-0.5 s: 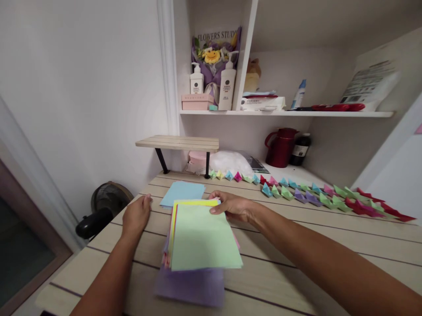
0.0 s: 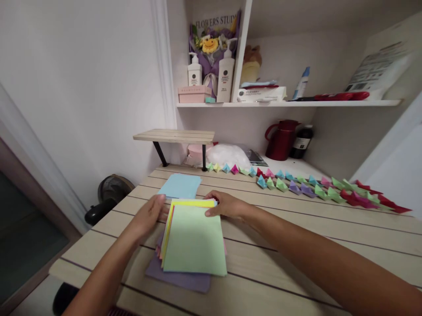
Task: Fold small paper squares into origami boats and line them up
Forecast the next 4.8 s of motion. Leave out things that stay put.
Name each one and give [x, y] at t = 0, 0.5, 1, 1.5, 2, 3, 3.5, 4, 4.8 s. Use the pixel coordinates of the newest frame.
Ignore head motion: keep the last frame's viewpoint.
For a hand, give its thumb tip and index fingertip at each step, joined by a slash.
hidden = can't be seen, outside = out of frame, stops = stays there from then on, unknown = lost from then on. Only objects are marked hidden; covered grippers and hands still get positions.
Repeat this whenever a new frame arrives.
stack of coloured paper with green top sheet: [194, 237] [197, 246] [156, 210] [155, 215] [170, 223] [204, 249] [202, 232] [209, 226] [176, 197]
purple paper sheet: [178, 276] [178, 276] [178, 276] [199, 246] [214, 223] [208, 223] hidden hidden [184, 228]
left hand: [162, 197]/[165, 200] [184, 233]/[170, 207] [155, 214]/[161, 212] [152, 217]/[155, 209] [168, 221]/[170, 209] [178, 226]/[175, 212] [192, 233]/[186, 216] [204, 230]/[199, 214] [167, 197]/[168, 188]
right hand: [205, 218]/[205, 201] [204, 231]/[208, 214] [227, 188]/[222, 197] [202, 213]/[208, 215] [215, 200]/[216, 203] [223, 218]/[228, 221] [222, 223]/[213, 197] [216, 224]/[211, 203] [185, 199]/[185, 186]

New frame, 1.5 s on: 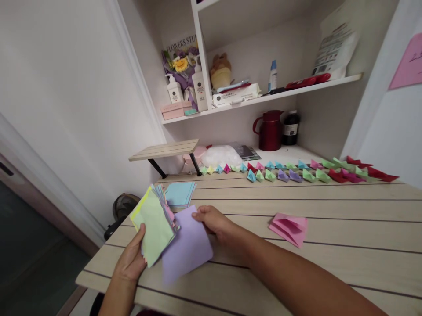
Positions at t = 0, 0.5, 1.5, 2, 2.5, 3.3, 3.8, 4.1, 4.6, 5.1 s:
stack of coloured paper with green top sheet: [154, 224] [164, 228] [186, 244] [181, 231] [192, 225] [160, 206] [162, 181] [162, 182] [170, 191] [171, 192]
purple paper sheet: [187, 244] [201, 222] [186, 223] hidden hidden [166, 230] [162, 195] [160, 196] [169, 204] [177, 203]
left hand: [151, 226]/[155, 219] [161, 227]/[165, 217] [169, 230]/[166, 218] [176, 233]/[174, 221] [190, 230]/[186, 217] [153, 207]/[156, 199] [138, 208]/[143, 209] [147, 208]/[152, 209] [153, 208]/[157, 207] [155, 204]/[159, 199]
right hand: [190, 215]/[197, 217] [203, 202]/[205, 205] [198, 217]/[205, 219] [195, 220]/[192, 201] [198, 223]/[195, 206] [169, 206]/[171, 195] [168, 176]/[169, 178] [169, 180]/[169, 182] [176, 182]/[177, 184] [188, 189]/[190, 191]

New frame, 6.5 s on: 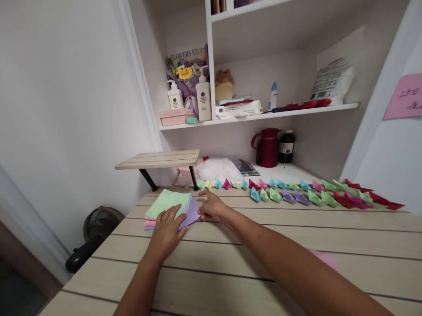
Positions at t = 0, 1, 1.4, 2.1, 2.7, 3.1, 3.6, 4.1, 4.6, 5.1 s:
stack of coloured paper with green top sheet: [167, 206] [160, 217] [160, 217] [171, 217] [171, 223] [171, 230] [172, 235] [173, 236] [172, 238] [160, 236]
purple paper sheet: [190, 213] [165, 194] [165, 198] [173, 207] [171, 211] [169, 217] [171, 221] [172, 222] [172, 224] [166, 221]
left hand: [186, 227]/[187, 218] [128, 218]/[128, 214] [125, 218]/[128, 213] [149, 210]/[145, 208] [148, 212]/[147, 210] [146, 218]/[144, 215] [148, 223]/[146, 216] [153, 227]/[149, 218] [148, 230]/[145, 221] [247, 245]/[249, 232]
right hand: [199, 215]/[198, 197] [171, 176]/[174, 173] [174, 203]/[177, 201] [186, 184]/[184, 190] [177, 193]/[176, 198] [179, 199]/[177, 203] [183, 201]/[179, 206] [183, 203]/[183, 210] [188, 195]/[184, 198] [321, 211]/[308, 217]

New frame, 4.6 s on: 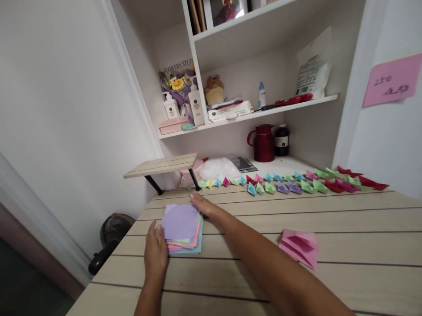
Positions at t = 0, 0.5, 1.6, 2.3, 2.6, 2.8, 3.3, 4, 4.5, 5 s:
stack of coloured paper with green top sheet: [181, 235] [172, 235] stops
left hand: [158, 227]/[155, 221] [241, 231]/[242, 221] [288, 261]/[288, 242] [298, 254]/[294, 244] [294, 247]/[294, 247] [294, 253]/[293, 243] [290, 237]/[289, 250] [291, 242]/[293, 247] [289, 240]/[292, 245] [285, 236]/[287, 245]
right hand: [190, 194]/[187, 197] [297, 196]/[289, 202] [316, 248]/[298, 239] [321, 261]/[297, 239] [311, 244]/[296, 236] [322, 262]/[296, 239] [304, 241]/[297, 237] [308, 247]/[294, 236] [311, 255]/[298, 240] [296, 238]/[304, 239]

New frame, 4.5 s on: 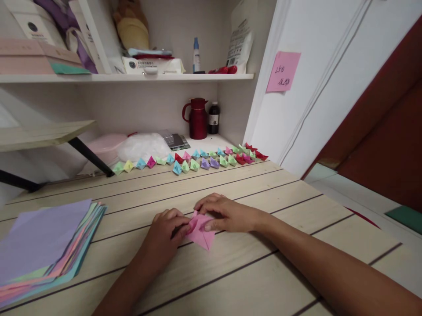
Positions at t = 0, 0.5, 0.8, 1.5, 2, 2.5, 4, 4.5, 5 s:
pink folded origami paper: [201, 230] [200, 231] [201, 230] [202, 231] [197, 234] [194, 230] [191, 205] [184, 211] [181, 209]
left hand: [191, 225]/[195, 228] [188, 222]/[189, 231] [186, 229]/[188, 222] [186, 230]/[193, 222] [185, 231]/[186, 225] [186, 226]/[184, 219] [193, 220]/[189, 208] [181, 213]/[181, 212] [187, 217]/[186, 212]
right hand: [205, 238]/[200, 223] [199, 220]/[205, 219] [201, 221]/[194, 205] [199, 223]/[199, 212] [197, 227]/[200, 221] [195, 220]/[198, 219] [199, 203]/[207, 199] [193, 218]/[198, 209] [193, 218]/[194, 207]

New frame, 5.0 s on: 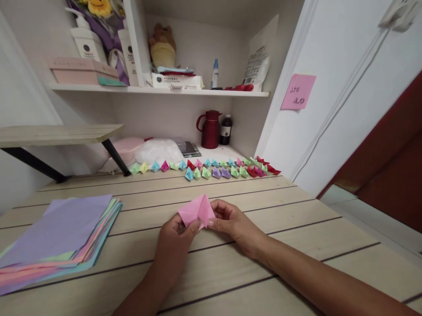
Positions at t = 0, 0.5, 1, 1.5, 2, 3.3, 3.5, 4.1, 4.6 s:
pink folded origami paper: [198, 212] [203, 220] [206, 224] [214, 241] [207, 242] [201, 240] [202, 232] [201, 232] [199, 236]
left hand: [201, 221]/[200, 216] [195, 222]/[196, 227] [195, 225]/[200, 228] [199, 238]/[206, 241] [202, 266]/[209, 241] [195, 252]/[196, 240] [196, 239]/[196, 241] [194, 229]/[194, 239] [201, 253]/[195, 239]
right hand: [210, 222]/[208, 212] [205, 235]/[200, 206] [213, 220]/[210, 220] [211, 230]/[206, 232] [214, 234]/[208, 235] [210, 228]/[214, 233] [212, 230]/[214, 235] [205, 230]/[213, 232] [205, 228]/[213, 232]

